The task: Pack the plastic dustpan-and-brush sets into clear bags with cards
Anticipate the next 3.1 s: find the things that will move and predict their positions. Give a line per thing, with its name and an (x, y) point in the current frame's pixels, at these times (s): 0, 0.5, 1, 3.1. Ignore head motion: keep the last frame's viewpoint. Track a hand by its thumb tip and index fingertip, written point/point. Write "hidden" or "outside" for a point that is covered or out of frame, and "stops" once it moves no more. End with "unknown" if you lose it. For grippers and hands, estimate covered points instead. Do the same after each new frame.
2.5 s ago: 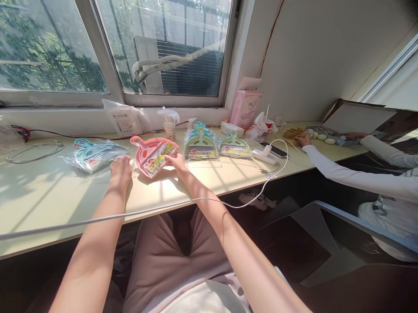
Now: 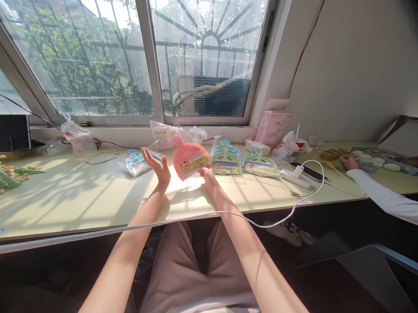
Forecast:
clear plastic bag: (160, 152) (176, 158) (185, 159) (183, 166)
left hand: (168, 152)/(161, 144) (176, 157)/(175, 151) (182, 162)/(187, 156) (175, 173)/(174, 172)
right hand: (195, 163)/(199, 164) (191, 166)/(197, 166) (194, 161)/(198, 162) (192, 169)/(191, 169)

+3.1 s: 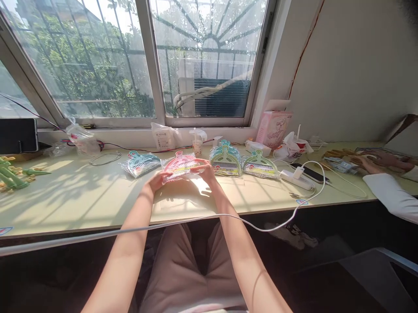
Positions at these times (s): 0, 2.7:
pink dustpan-and-brush set with card: (183, 166) (195, 161)
clear plastic bag: (183, 168) (195, 164)
left hand: (175, 174)/(173, 173) (185, 170)/(183, 163)

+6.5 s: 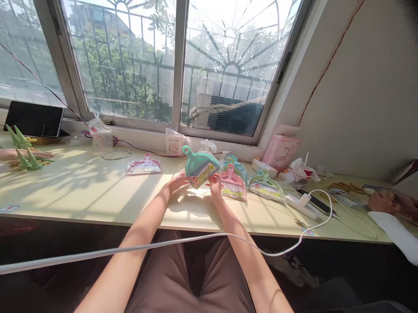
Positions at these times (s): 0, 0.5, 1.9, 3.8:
yellow printed card: (204, 175) (201, 176) (269, 209) (269, 209)
right hand: (207, 173)/(212, 174) (205, 173)/(209, 171) (219, 168)/(213, 168) (211, 165)/(208, 168)

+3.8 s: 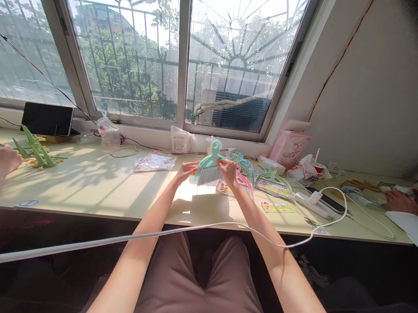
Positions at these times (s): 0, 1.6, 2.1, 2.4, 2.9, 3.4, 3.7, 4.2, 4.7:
teal dustpan: (209, 168) (184, 176) (184, 171) (186, 166) (193, 174) (195, 175) (196, 175) (194, 173) (192, 172)
teal hand brush: (210, 168) hidden (218, 202) (214, 200) (194, 172) (196, 173) (196, 173) (194, 174) (192, 173)
yellow printed card: (278, 207) (278, 207) (278, 207) (278, 207) (278, 207) (278, 207) (278, 207) (278, 207) (272, 223)
left hand: (202, 169)/(202, 162) (172, 173)/(172, 172) (175, 166)/(172, 163) (177, 162)/(180, 159) (194, 166)/(193, 165) (197, 173)/(194, 166) (197, 178)/(194, 168) (194, 172)/(192, 168) (192, 167)/(188, 169)

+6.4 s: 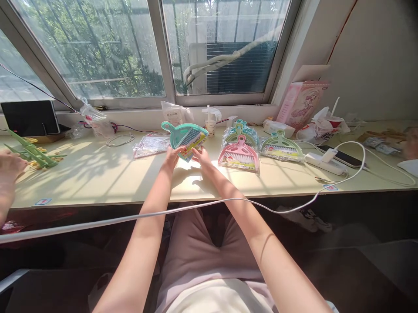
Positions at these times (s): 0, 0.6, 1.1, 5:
teal dustpan: (187, 138) (198, 144) stops
teal hand brush: (187, 138) (198, 144) stops
yellow printed card: (195, 145) (203, 149) stops
clear plastic bag: (151, 145) (151, 145) (151, 145) (154, 132)
left hand: (189, 146)/(185, 143) (199, 153)/(195, 145) (174, 148)/(170, 139) (160, 135)/(161, 133)
right hand: (192, 147)/(197, 142) (199, 149)/(205, 147) stops

